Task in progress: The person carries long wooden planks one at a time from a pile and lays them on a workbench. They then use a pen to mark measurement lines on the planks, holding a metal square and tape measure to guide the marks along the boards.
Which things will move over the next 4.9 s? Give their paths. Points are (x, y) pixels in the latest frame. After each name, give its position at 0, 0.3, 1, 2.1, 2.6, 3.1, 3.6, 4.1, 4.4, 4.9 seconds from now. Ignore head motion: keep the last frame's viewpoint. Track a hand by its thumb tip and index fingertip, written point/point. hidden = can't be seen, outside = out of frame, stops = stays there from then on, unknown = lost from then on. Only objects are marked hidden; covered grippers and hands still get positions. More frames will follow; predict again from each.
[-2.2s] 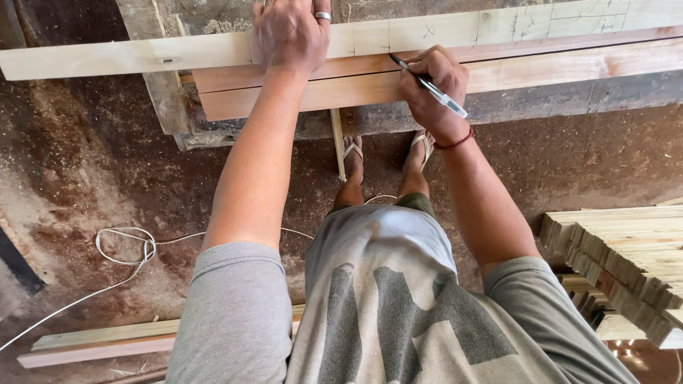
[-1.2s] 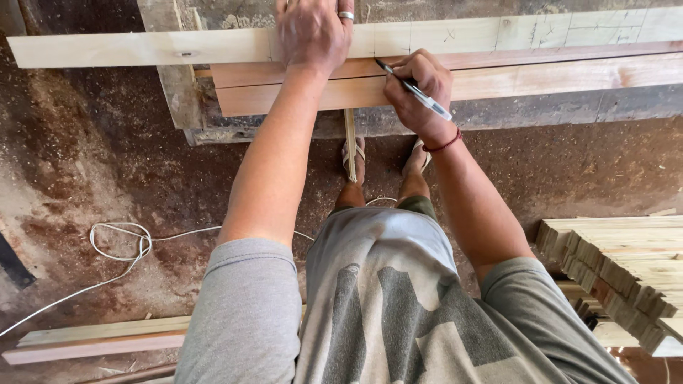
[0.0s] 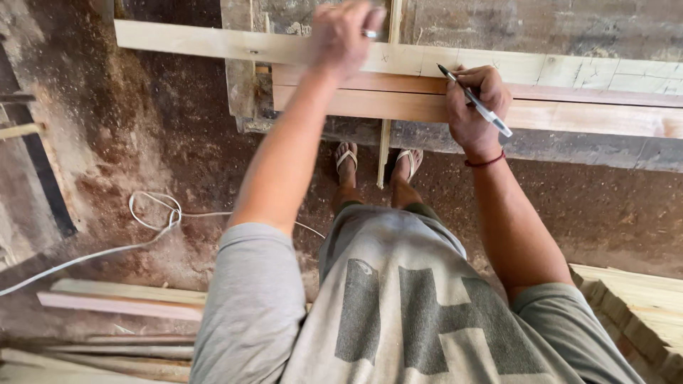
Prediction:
long pale marked wooden slat: (411, 60) (400, 60) (376, 60) (372, 61) (363, 60) (363, 58) (355, 56) (369, 49) (391, 45) (375, 46)
white and black pen: (475, 100) (481, 102) (407, 115) (392, 108) (362, 105) (359, 104) (371, 102) (378, 81) (408, 85) (399, 79)
left hand: (377, 6)/(364, 27) (312, 15)/(299, 39) (317, 20)/(303, 40) (318, 22)/(306, 45) (319, 21)/(308, 44) (317, 21)/(303, 41) (327, 21)/(316, 35) (323, 13)/(317, 22) (321, 8)/(314, 25) (332, 30)/(329, 20)
right hand: (457, 79)/(466, 84) (463, 77)/(469, 83) (393, 91)/(395, 95) (372, 92)/(378, 93) (345, 88)/(352, 90) (341, 87)/(349, 89) (350, 87)/(356, 86) (358, 73)/(365, 76) (386, 61)/(392, 51) (381, 64)/(396, 50)

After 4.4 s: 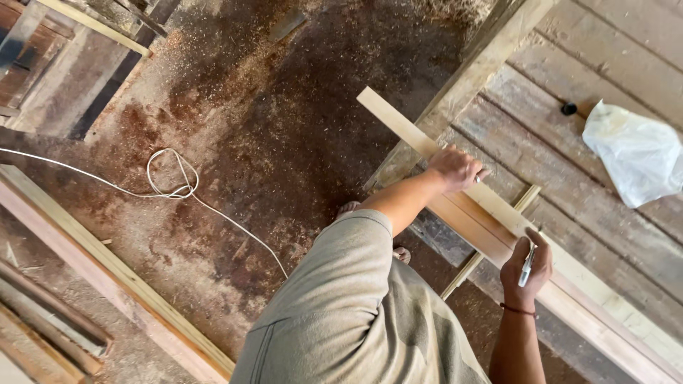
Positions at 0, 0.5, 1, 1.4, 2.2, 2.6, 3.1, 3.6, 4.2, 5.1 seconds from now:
long pale marked wooden slat: (523, 227) (515, 222) (590, 260) (547, 211) (638, 264) outside outside outside outside outside
white and black pen: (527, 262) (519, 252) (524, 255) outside outside outside outside outside outside outside
left hand: (489, 174)/(469, 175) (487, 190)/(481, 180) (466, 188)/(463, 165) (487, 171)/(486, 144) (620, 320)/(632, 293) outside outside outside outside outside
right hand: (521, 237)/(528, 234) (511, 234)/(527, 234) (522, 237)/(560, 232) outside outside outside outside outside outside outside

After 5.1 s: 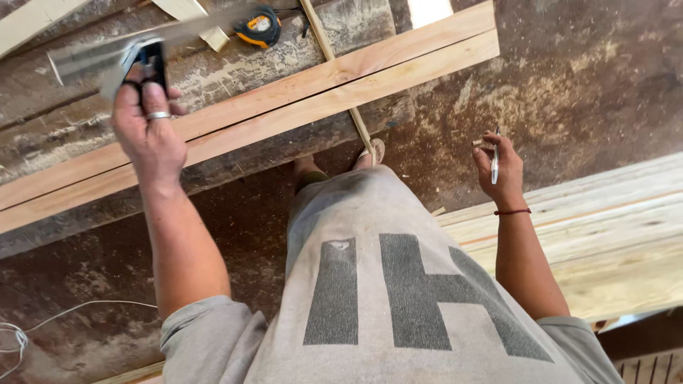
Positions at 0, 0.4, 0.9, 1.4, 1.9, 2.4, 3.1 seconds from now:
white and black pen: (495, 158) (463, 130) (418, 128) (403, 98) (402, 100) (375, 84) (395, 119)
metal combination square with black head: (144, 51) (314, 64) (334, 68) (343, 81) stops
left hand: (150, 82)/(155, 71) (279, 45)/(280, 57) (314, 60)/(306, 43) (310, 75)/(322, 57) stops
right hand: (473, 141)/(484, 128) (437, 118)/(445, 104) (405, 109)/(397, 92) (388, 85)/(386, 74) (389, 90)/(385, 77) (361, 79)/(360, 71) (380, 106)/(379, 109)

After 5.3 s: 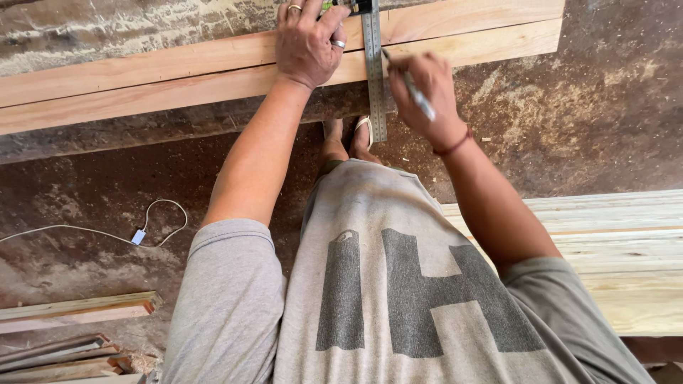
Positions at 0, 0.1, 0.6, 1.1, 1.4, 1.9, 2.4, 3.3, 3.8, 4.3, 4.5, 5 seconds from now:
white and black pen: (410, 85) (422, 120) (428, 130) (396, 134) (389, 133) (385, 133) (369, 113) (354, 71) (368, 111) (369, 125) (375, 131) (369, 135)
metal combination square with black head: hidden (372, 40) (317, 38) (314, 44) (320, 48) (324, 49) (323, 51) (324, 48) (323, 48) (318, 46) (295, 49) (298, 52)
right hand: (392, 69)/(391, 68) (398, 102)/(396, 103) (412, 119)/(412, 112) (382, 119)/(381, 111) (374, 117)/(373, 112) (372, 119)/(369, 110) (357, 99)/(355, 90) (338, 54)/(339, 49) (356, 97)/(354, 97) (356, 115)/(354, 110) (361, 119)/(358, 115) (357, 123)/(353, 119)

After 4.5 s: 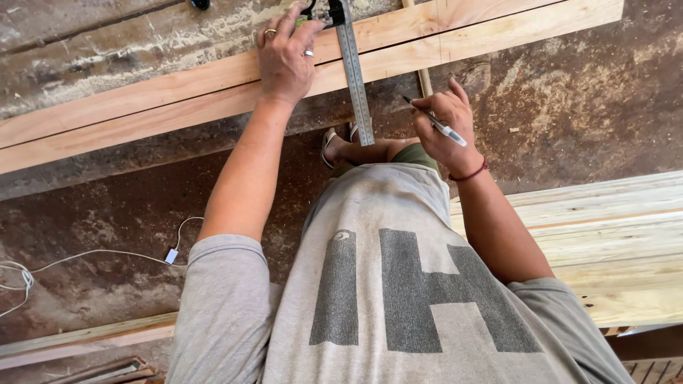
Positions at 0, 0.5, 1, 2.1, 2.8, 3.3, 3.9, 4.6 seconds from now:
white and black pen: (435, 122) (427, 127) (423, 125) (404, 143) (438, 108) (389, 138) (362, 99) (385, 160)
metal combination square with black head: (348, 48) (349, 51) (353, 52) (353, 45) (296, 50) (315, 52) stops
left hand: (315, 24)/(324, 18) (307, 35)/(323, 19) (309, 41)/(327, 19) (313, 34)/(332, 13) (263, 47)/(273, 38) (275, 46)/(291, 35) (277, 49)/(293, 35) (273, 35)/(290, 27)
right hand: (420, 111)/(416, 107) (413, 117)/(409, 112) (408, 113)/(404, 109) (392, 133)/(385, 128) (423, 107)/(416, 97) (375, 135)/(371, 122) (346, 89)/(344, 76) (370, 155)/(369, 147)

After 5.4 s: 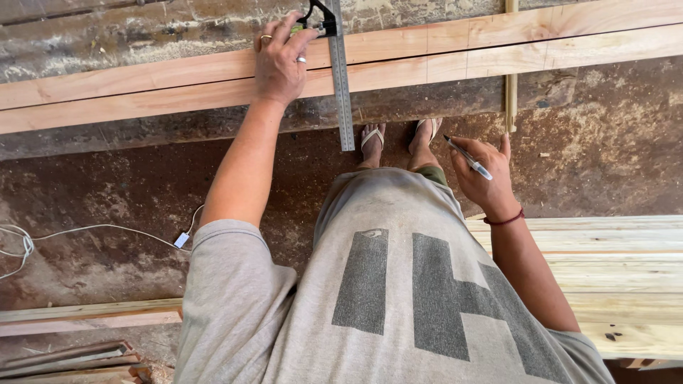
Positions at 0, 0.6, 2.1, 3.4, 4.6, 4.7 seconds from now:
white and black pen: (468, 158) (455, 155) (418, 144) (381, 149) (364, 159) (375, 171)
metal combination square with black head: (337, 55) (350, 58) (344, 51) (322, 59) stops
left hand: (305, 36)/(317, 32) (310, 47)/(327, 33) (306, 35)/(324, 29) (285, 41)/(303, 35) (285, 48)/(303, 35) (288, 52)/(304, 37)
right hand: (453, 151)/(453, 143) (440, 150)/(439, 141) (403, 145)/(397, 136) (367, 145)/(366, 132) (349, 146)/(349, 144) (362, 165)/(362, 159)

